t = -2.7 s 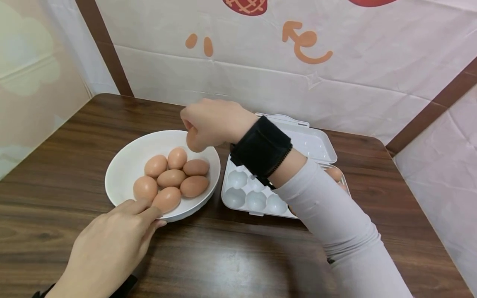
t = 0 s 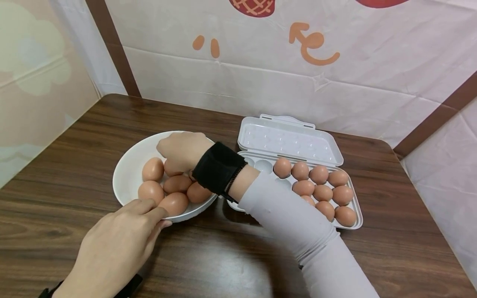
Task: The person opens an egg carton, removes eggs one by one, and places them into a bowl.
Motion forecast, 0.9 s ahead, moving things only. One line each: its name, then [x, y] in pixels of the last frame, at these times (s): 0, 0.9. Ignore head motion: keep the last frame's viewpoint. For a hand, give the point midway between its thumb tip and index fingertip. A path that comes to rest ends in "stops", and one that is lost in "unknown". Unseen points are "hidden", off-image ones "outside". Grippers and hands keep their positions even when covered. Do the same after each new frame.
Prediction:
right hand: [164, 168] [245, 146]

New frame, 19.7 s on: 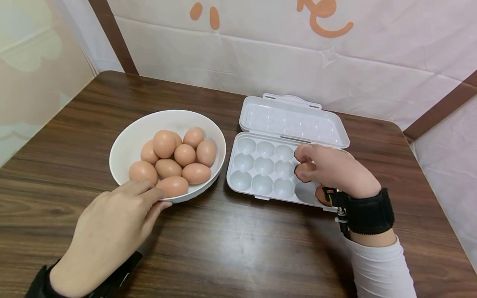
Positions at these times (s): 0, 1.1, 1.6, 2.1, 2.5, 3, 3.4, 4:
brown egg: [304, 171] [302, 171] [302, 171] [303, 170] [302, 164] [295, 146] [291, 139] hidden
right hand: [301, 169] [301, 172] [302, 166] [300, 165] [293, 163] [284, 146] [280, 141] unknown

